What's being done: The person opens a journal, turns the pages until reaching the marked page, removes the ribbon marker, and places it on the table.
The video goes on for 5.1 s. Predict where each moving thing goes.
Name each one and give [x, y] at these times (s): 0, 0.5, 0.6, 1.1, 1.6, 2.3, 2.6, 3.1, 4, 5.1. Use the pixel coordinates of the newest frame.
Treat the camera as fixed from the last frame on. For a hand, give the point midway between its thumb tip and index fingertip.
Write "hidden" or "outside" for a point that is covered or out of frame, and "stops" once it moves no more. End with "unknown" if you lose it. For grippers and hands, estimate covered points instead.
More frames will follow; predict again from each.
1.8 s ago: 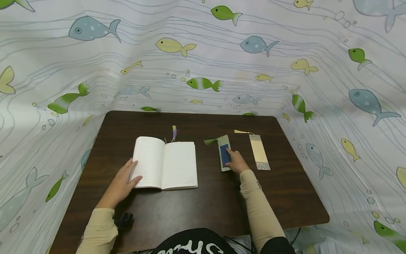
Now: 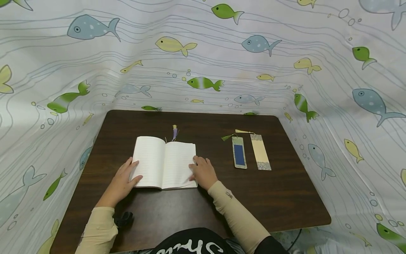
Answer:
right hand: [185, 172] [178, 161] [174, 161] [154, 192] [170, 180] [184, 172] [182, 165] [158, 178] [182, 178] [173, 162]

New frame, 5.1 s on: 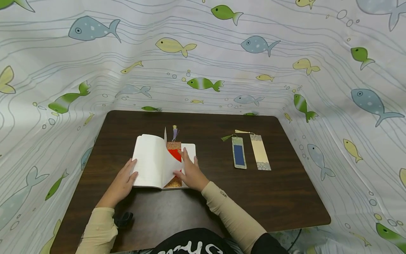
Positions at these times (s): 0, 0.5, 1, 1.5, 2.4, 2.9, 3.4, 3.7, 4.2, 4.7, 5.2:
red bookmark with purple tassel: [174, 157] [174, 157] [173, 164] [172, 165] [216, 157] stops
right hand: [173, 162] [155, 186] [171, 167] [169, 170] [213, 161] [194, 163] [183, 171] [183, 165] [166, 165] [163, 181] [183, 174]

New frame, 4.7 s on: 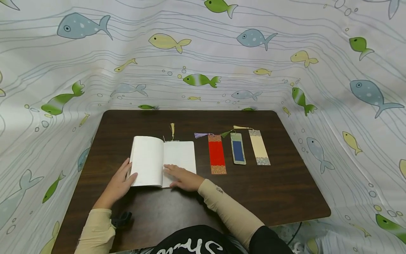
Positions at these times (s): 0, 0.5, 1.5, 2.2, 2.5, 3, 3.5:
pale green bookmark with yellow tassel: hidden hidden [173, 162] [171, 163] [171, 162] [193, 157] [198, 158]
right hand: [162, 180] [182, 172] [156, 170] [172, 162] [169, 161] [189, 158] [197, 159]

